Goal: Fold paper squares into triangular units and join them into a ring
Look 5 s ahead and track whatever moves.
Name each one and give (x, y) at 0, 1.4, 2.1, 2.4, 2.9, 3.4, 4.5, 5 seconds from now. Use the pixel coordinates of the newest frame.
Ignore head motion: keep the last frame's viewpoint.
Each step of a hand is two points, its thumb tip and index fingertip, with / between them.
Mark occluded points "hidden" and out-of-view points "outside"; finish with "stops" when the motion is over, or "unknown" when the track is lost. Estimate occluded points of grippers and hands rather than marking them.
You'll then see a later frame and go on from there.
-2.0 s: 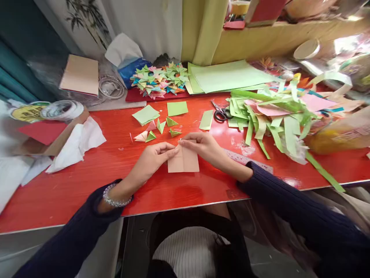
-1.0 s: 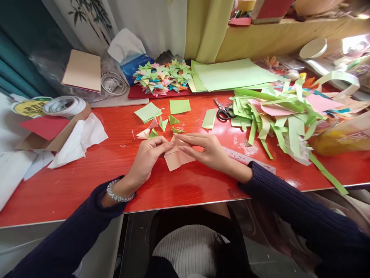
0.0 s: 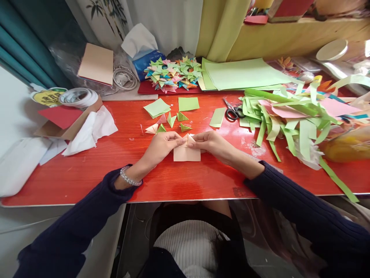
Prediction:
peach paper square: (187, 150) (195, 144) (193, 145) (190, 146) (190, 147) (192, 149) (196, 154) (199, 137)
left hand: (188, 138)/(184, 145) (193, 135)/(190, 136) (194, 137)/(189, 142) (193, 138)/(189, 142) (192, 137)/(187, 142) (195, 139)/(192, 141) (194, 139)/(190, 141) (194, 135)/(188, 135)
right hand: (186, 145)/(183, 145) (190, 135)/(194, 143) (191, 137)/(196, 144) (189, 141)/(195, 145) (191, 142)/(195, 146) (188, 146)/(192, 150) (192, 148)/(197, 153) (199, 128)/(193, 123)

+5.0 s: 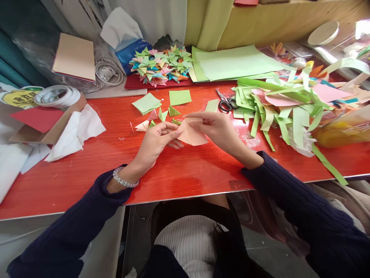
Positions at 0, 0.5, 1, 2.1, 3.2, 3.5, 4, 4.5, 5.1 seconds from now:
peach paper square: (191, 132) (191, 134) (190, 142) (190, 152) (185, 131) (183, 132) (185, 142) stops
left hand: (185, 131)/(180, 131) (185, 130)/(184, 133) (188, 138)/(185, 140) (187, 144)/(184, 149) (183, 130)/(180, 132) (183, 127)/(180, 133) (187, 134)/(184, 139) (183, 130)/(181, 131) (182, 133)/(180, 138)
right hand: (191, 123)/(184, 118) (193, 114)/(185, 106) (186, 137)/(189, 143) (183, 146)/(203, 145) (184, 129)/(181, 128) (189, 125)/(183, 119) (183, 131)/(184, 136) (186, 129)/(183, 128) (180, 135)/(184, 141)

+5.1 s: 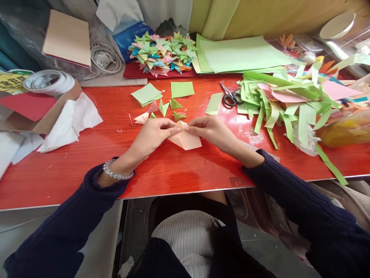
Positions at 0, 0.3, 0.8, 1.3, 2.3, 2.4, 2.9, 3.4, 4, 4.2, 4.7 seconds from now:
peach paper square: (185, 137) (186, 140) (186, 142) (187, 144) (187, 146) (186, 140) (182, 118) (181, 116) (182, 126) (185, 127) (186, 130)
left hand: (183, 127)/(181, 132) (186, 134)/(175, 140) (186, 135)/(173, 141) (186, 131)/(184, 136) (189, 133)/(185, 134) (184, 127)/(180, 131) (181, 120)/(176, 123) (185, 120)/(178, 125) (185, 124)/(177, 130) (184, 124)/(181, 125) (178, 122)/(181, 117)
right hand: (182, 128)/(185, 135) (182, 130)/(186, 138) (183, 133)/(194, 141) (184, 141)/(197, 143) (183, 142)/(195, 144) (182, 136)/(190, 139) (190, 114)/(184, 112) (181, 130)/(186, 128) (182, 132)/(185, 131) (186, 124)/(187, 130) (192, 119)/(185, 118)

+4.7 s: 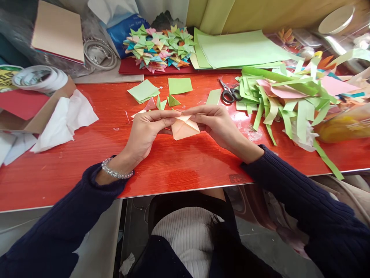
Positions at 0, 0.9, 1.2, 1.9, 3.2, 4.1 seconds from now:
left hand: (176, 119)/(180, 113) (182, 120)/(182, 125) (181, 117)/(181, 127) (179, 118)/(175, 122) (173, 118)/(174, 107) (180, 123)/(178, 125)
right hand: (191, 116)/(183, 114) (185, 117)/(187, 125) (185, 119)/(186, 126) (191, 108)/(184, 123) (185, 122)/(184, 117) (182, 120)/(191, 126)

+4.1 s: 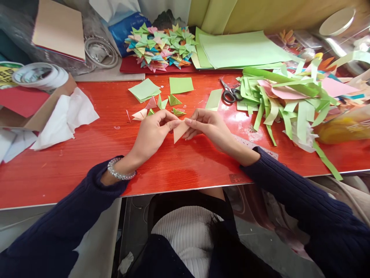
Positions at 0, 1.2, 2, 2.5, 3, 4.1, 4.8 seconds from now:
peach paper square: (180, 130) (181, 121) (183, 117) (183, 119) (182, 121) (181, 123) (180, 126)
left hand: (181, 122)/(179, 125) (183, 122)/(176, 126) (177, 118)/(181, 107) (175, 119)/(182, 114) (176, 121)/(182, 118) (183, 122)/(180, 120) (185, 125)/(179, 132)
right hand: (183, 119)/(192, 125) (183, 121)/(191, 126) (190, 116)/(187, 109) (190, 116)/(186, 115) (190, 117)/(186, 119) (182, 119)/(181, 127) (184, 118)/(187, 125)

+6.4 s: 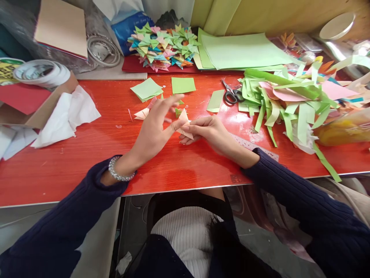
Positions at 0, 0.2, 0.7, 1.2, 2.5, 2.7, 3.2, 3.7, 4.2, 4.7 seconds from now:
peach paper square: (184, 124) (186, 132) (184, 125) (183, 126) (180, 131) (181, 129) (182, 124) (182, 122) (178, 129) (178, 129)
light green paper square: (216, 101) (216, 101) (216, 101) (216, 101) (216, 101) (216, 101) (216, 101) (216, 101) (216, 101) (211, 90)
left hand: (186, 122)/(186, 110) (187, 132)/(199, 119) (184, 123)/(186, 115) (186, 118)/(185, 122) (189, 124)/(180, 133) (189, 123)/(182, 132) (187, 117)/(177, 131) (183, 118)/(176, 129) (175, 118)/(173, 114) (154, 94)/(160, 101)
right hand: (183, 127)/(181, 135) (186, 125)/(181, 133) (192, 116)/(181, 123) (181, 129)/(181, 135) (178, 135)/(182, 142) (177, 134)/(184, 140) (179, 129)/(187, 137) (181, 125)/(188, 138) (223, 101)/(216, 83) (218, 99)/(212, 84)

